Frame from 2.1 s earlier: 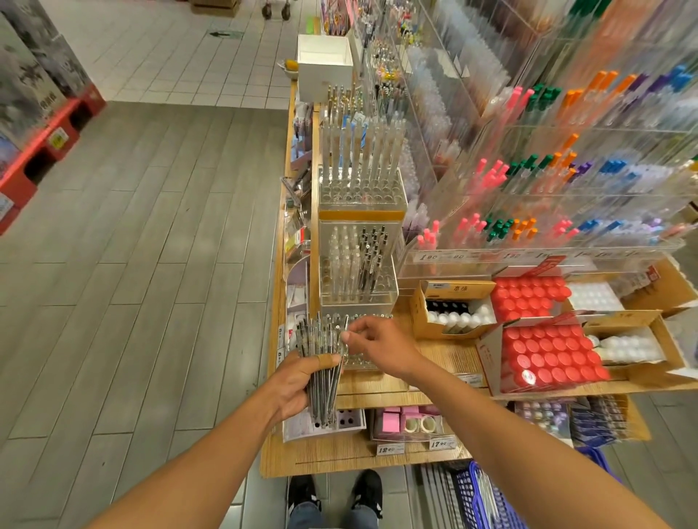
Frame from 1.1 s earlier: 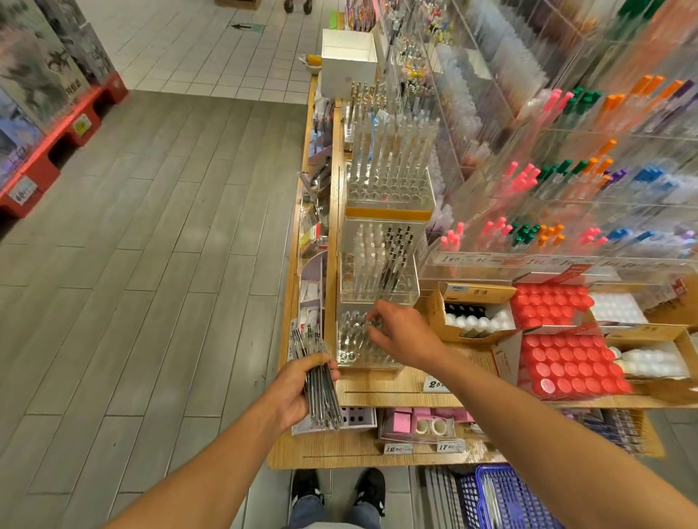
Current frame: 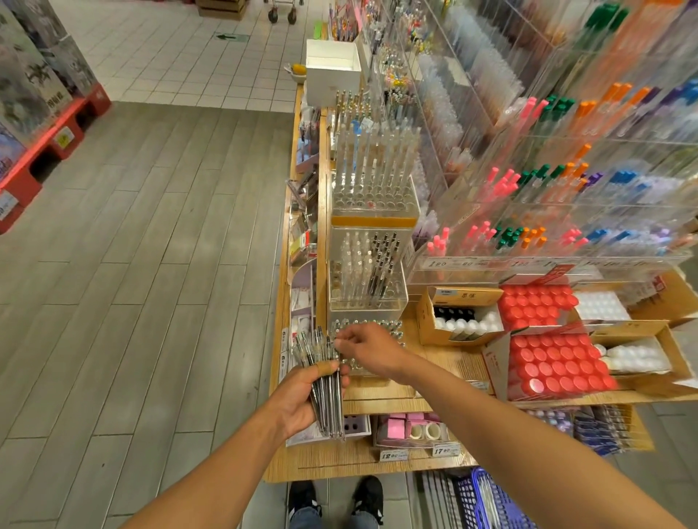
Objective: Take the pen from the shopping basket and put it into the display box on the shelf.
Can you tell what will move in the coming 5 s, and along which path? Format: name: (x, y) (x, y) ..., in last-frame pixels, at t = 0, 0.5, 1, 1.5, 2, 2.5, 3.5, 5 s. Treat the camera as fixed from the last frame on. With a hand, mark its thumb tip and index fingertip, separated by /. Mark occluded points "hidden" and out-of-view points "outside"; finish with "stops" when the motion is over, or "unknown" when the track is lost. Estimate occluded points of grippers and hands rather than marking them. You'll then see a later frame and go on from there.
bunch of silver pens: (323, 384) (317, 386) (310, 395) (309, 395) (310, 391) (310, 387) (305, 403) (350, 408)
silver pen: (337, 376) (350, 358) (342, 347) (339, 349) hidden hidden hidden hidden
silver pen: hidden hidden hidden hidden hidden (333, 390) (337, 347) hidden
left hand: (340, 368)/(348, 369) (337, 366)/(339, 367) (326, 380)/(330, 377) (325, 380)/(331, 381) (330, 377)/(336, 376) (332, 371)/(336, 366) (323, 392)/(326, 390) (372, 395)/(366, 391)
right hand: (334, 341)/(333, 343) (359, 317)/(361, 318) (351, 326)/(354, 327) (348, 333)/(348, 333) (336, 345)/(329, 330) (342, 349)/(338, 344) (338, 334)/(335, 327) (390, 359)/(388, 357)

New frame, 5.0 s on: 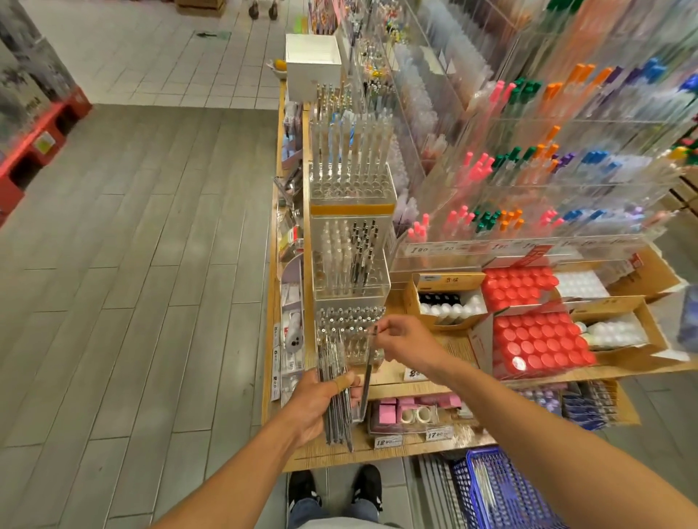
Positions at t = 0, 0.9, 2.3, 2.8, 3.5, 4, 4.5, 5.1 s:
silver pen: (368, 374) (386, 338) hidden hidden hidden hidden hidden hidden
silver pen: hidden hidden (362, 377) (383, 332) (379, 342) hidden hidden hidden
silver pen: hidden hidden hidden hidden hidden hidden (359, 373) (377, 339)
left hand: (356, 379)/(352, 376) (356, 387)/(355, 382) (371, 387)/(357, 376) (342, 380)/(345, 380) (346, 376)/(349, 378) (362, 376)/(359, 378) (364, 365)/(368, 371) (351, 387)/(349, 380)
right hand: (373, 344)/(371, 341) (391, 330)/(391, 320) (372, 343)/(374, 350) (385, 318)/(390, 314) (379, 337)/(376, 335) (360, 347)/(358, 347) (361, 338)/(365, 340) (378, 323)/(378, 318)

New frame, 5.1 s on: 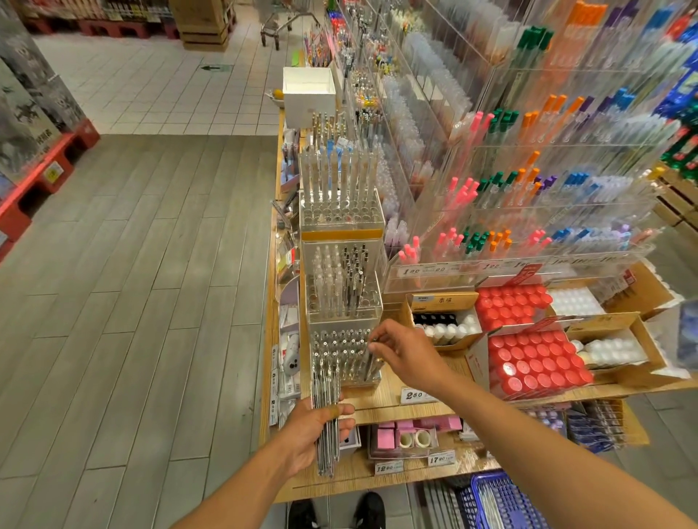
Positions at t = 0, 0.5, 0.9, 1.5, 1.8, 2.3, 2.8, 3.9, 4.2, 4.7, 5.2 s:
bunch of silver pens: (326, 420) (327, 422) (328, 421) (326, 421) (324, 418) (310, 417) (317, 421) (310, 423) (312, 420) (317, 414) (310, 417)
silver pen: hidden hidden hidden (344, 388) (341, 397) (341, 384) (340, 394) (347, 367) (348, 368) hidden hidden
left hand: (345, 411)/(343, 405) (347, 411)/(344, 404) (350, 410)/(348, 403) (352, 409)/(355, 398) (349, 402)/(356, 393) (326, 388)/(330, 389) (337, 394)/(341, 395) (322, 398)/(329, 397) (328, 393)/(325, 395) (336, 382)/(341, 381) (325, 388)/(333, 389)
right hand: (370, 346)/(370, 341) (361, 349)/(363, 343) (360, 363)/(359, 359) (350, 355)/(345, 347) (353, 364)/(342, 364) (354, 344)/(350, 344) (354, 352)/(351, 344) (351, 362)/(346, 365) (353, 367)/(349, 368) (329, 366)/(333, 361) (346, 353)/(344, 356)

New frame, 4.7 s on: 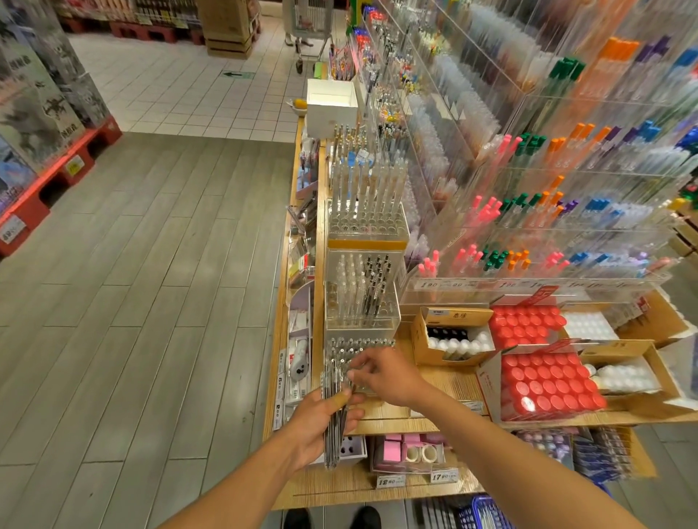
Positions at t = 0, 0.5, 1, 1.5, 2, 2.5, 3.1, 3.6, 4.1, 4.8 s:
bunch of silver pens: (333, 420) (325, 422) (318, 429) (320, 430) (321, 423) (327, 420) (317, 430) (317, 426) stops
silver pen: (345, 406) (353, 400) (369, 372) (362, 374) (358, 374) hidden hidden hidden hidden hidden
silver pen: hidden hidden hidden hidden hidden (341, 403) (356, 368) (352, 370) (346, 371) hidden
left hand: (353, 389)/(357, 389) (341, 394)/(348, 396) (329, 404)/(336, 402) (332, 404)/(339, 403) (337, 398)/(337, 397) (349, 392)/(355, 392) (329, 404)/(334, 403) (329, 402)/(336, 402) (332, 400)/(339, 402) (335, 396)/(342, 395)
right hand: (347, 373)/(350, 368) (364, 361)/(363, 364) (368, 362)/(366, 355) (362, 367)/(360, 362) (363, 370)/(359, 372) (349, 372)/(343, 363) (365, 341)/(367, 339) (354, 358)/(359, 353) (347, 361)/(352, 358) (345, 367)/(335, 360)

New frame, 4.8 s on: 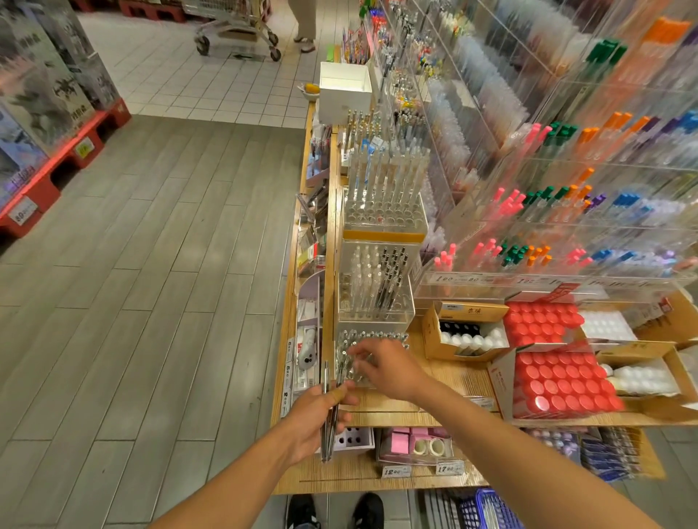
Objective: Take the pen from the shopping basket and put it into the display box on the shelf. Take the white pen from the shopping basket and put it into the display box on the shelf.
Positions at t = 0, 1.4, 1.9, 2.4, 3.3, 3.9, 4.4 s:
silver pen: hidden (315, 371) (322, 359) hidden hidden hidden hidden
left hand: (347, 389)/(353, 388) (318, 354)/(320, 353) (328, 357)/(328, 348) (340, 375)/(341, 360) (347, 376)/(343, 367) (354, 379)/(363, 393) (463, 467)/(472, 489)
right hand: (357, 360)/(347, 353) (353, 355)/(357, 352) (350, 369)/(353, 366) (386, 376)/(384, 357) (404, 374)/(403, 365) (457, 384)/(435, 382) outside

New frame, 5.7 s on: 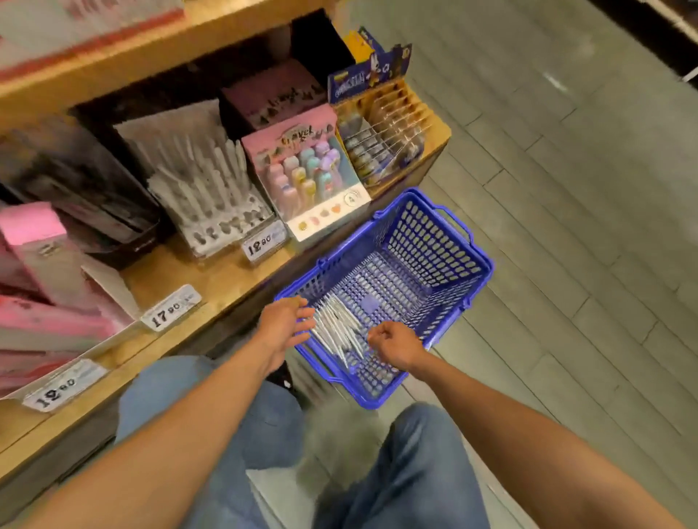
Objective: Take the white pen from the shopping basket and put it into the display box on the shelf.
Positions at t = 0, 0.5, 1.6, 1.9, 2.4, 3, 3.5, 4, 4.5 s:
white pen: hidden hidden (314, 297) (308, 294) (308, 294) (310, 284) (308, 290) (307, 284) (307, 290)
white pen: hidden hidden hidden hidden hidden (328, 297) (316, 299) (313, 287) (311, 292)
left hand: (298, 301)/(310, 305) (299, 276)/(305, 279) (308, 272)/(325, 289) (302, 269)/(320, 283) (302, 270)/(319, 283) (319, 270)/(322, 280) (314, 271)/(318, 277) (316, 274)/(318, 276) (316, 282)/(318, 283)
right hand: (372, 342)/(372, 345) (341, 338)/(343, 339) (314, 282)/(315, 279) (346, 309)/(344, 311) (350, 334)/(354, 332) (324, 290)/(328, 291) (350, 309)/(351, 309) (356, 325)/(359, 314) (343, 311)/(350, 315)

